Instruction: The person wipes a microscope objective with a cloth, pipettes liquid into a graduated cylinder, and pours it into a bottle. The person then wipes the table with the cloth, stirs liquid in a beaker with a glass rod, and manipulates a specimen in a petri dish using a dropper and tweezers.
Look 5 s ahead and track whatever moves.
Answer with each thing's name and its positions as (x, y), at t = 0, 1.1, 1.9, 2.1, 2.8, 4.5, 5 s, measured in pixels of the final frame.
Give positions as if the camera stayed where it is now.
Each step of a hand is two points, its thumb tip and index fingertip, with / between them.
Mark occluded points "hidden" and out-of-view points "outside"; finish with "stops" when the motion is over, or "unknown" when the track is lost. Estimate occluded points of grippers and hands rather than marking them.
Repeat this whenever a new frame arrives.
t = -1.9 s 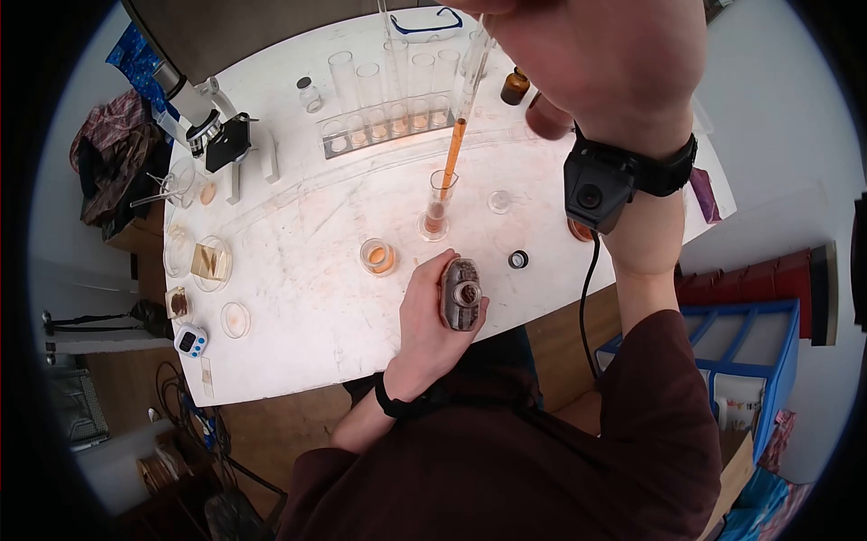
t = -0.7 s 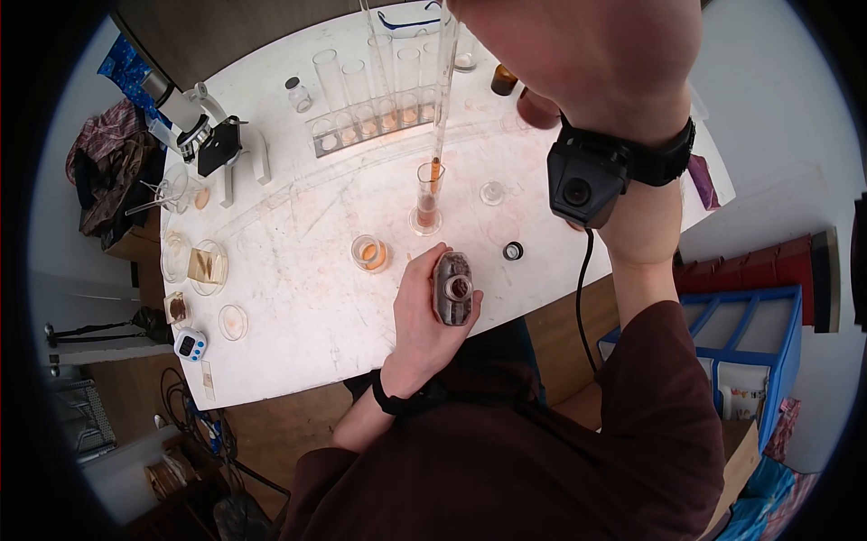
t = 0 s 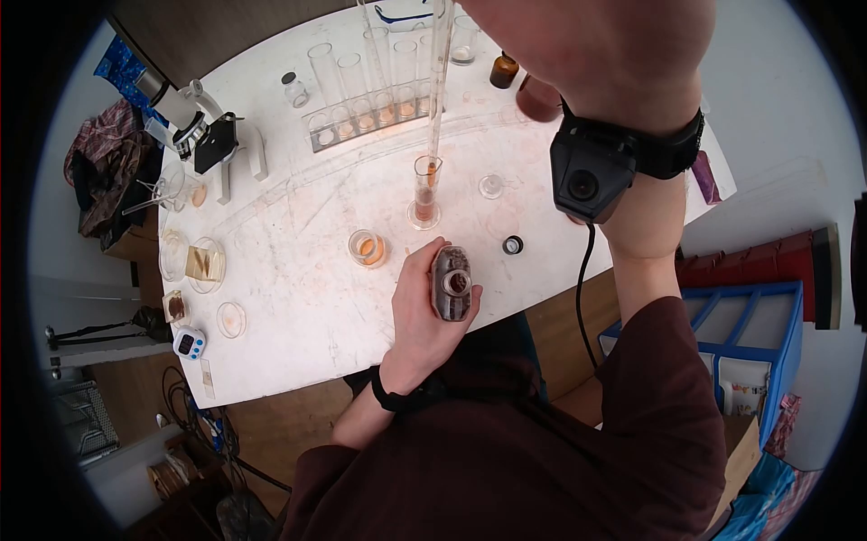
glass pipette with blue bulb: (442, 61) (477, 39) (483, 51) (483, 52) (466, 44) (597, 266) (676, 230)

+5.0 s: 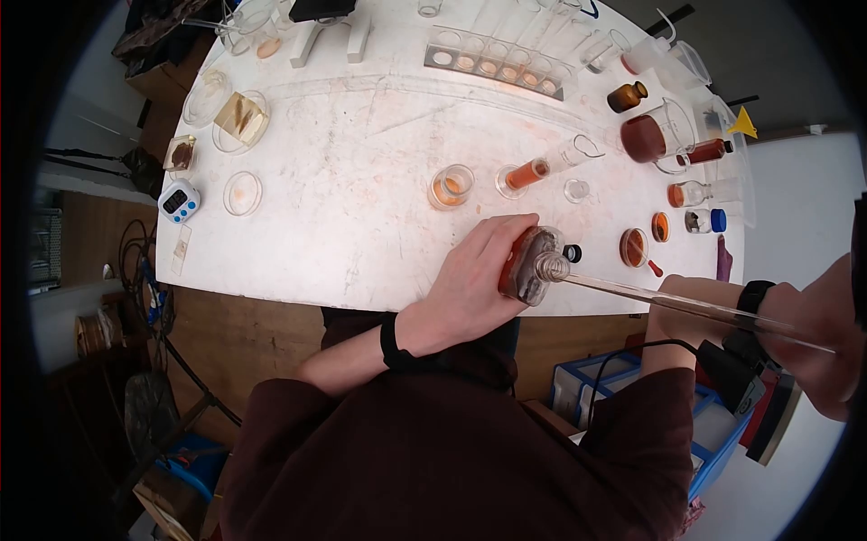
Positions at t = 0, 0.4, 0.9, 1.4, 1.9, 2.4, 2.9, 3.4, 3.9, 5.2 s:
glass pipette with blue bulb: (718, 312) (701, 291) (657, 285) (634, 278) (641, 280) (651, 281) (636, 278) (647, 282) (712, 304) (735, 310)

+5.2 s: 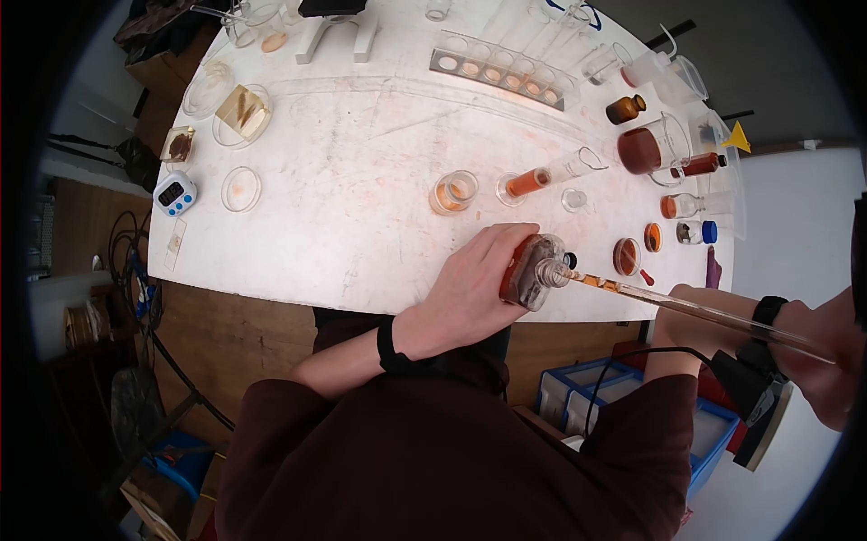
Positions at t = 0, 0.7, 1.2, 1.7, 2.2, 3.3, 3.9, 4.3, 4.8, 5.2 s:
glass pipette with blue bulb: (725, 319) (650, 291) (639, 289) (638, 291) (625, 288) (648, 297) (679, 308) (707, 314) (731, 327) (734, 320)
left hand: (530, 289)/(535, 226) (530, 288)/(536, 224) (531, 288)/(536, 224) (531, 288)/(535, 225) (528, 292)/(535, 227) (529, 289)/(535, 225) (530, 289)/(535, 227) (531, 289)/(536, 227) (544, 289)/(551, 231) (552, 285)/(555, 224)

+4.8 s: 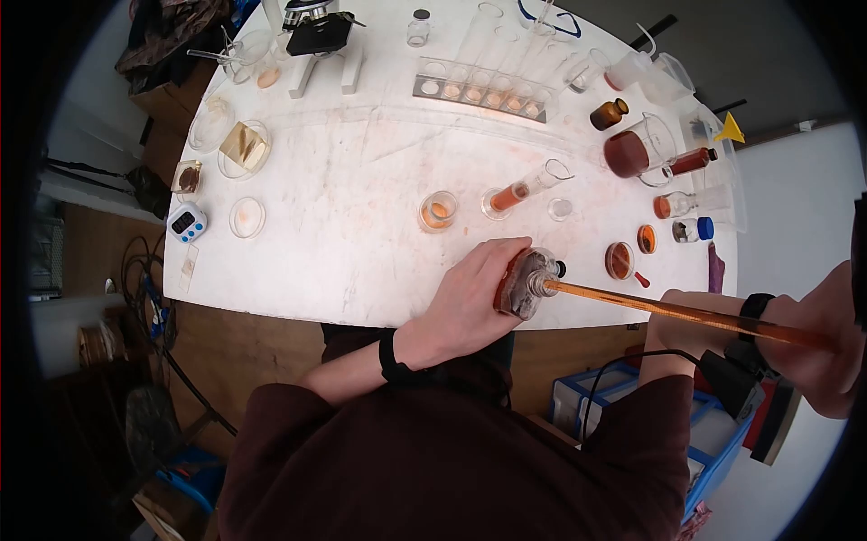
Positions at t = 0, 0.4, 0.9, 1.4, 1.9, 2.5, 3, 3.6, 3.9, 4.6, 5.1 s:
glass pipette with blue bulb: (725, 322) (727, 315) (728, 301) (741, 230) (746, 169) (732, 147) (700, 152) (685, 149) (694, 156) (698, 157) (704, 159)
left hand: (528, 297)/(529, 241) (535, 293)/(532, 235) (538, 288)/(533, 229) (529, 286)/(522, 227) (516, 292)/(510, 234) stops

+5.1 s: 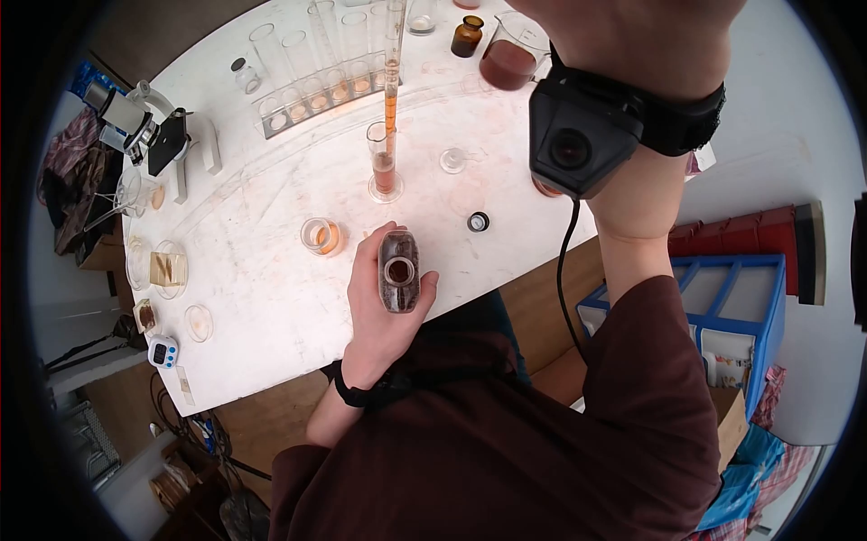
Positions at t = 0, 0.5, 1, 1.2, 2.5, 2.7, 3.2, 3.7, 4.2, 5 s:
glass pipette with blue bulb: (394, 30) (402, 24) (400, 26) (399, 26) (411, 22) (411, 21) (394, 23) (614, 33) (660, 238) (326, 312)

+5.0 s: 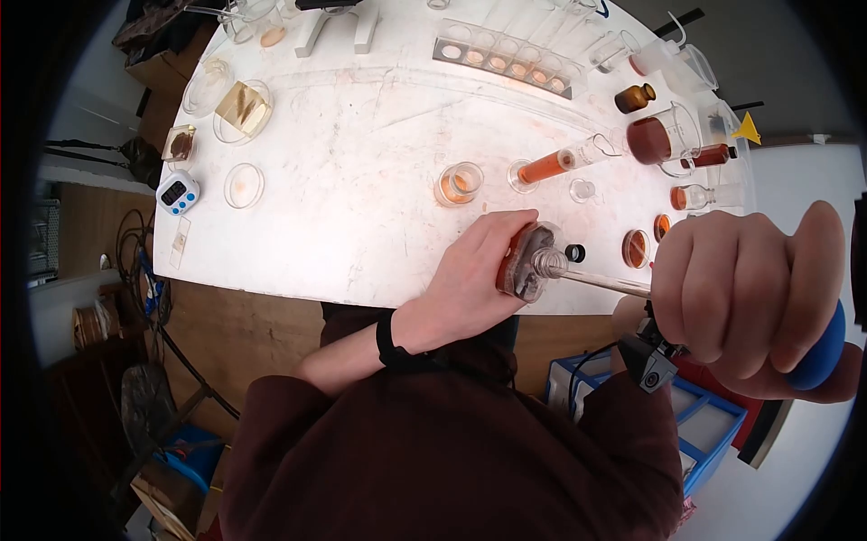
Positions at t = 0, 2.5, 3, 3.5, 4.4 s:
glass pipette with blue bulb: (645, 291) hidden hidden hidden (637, 274)

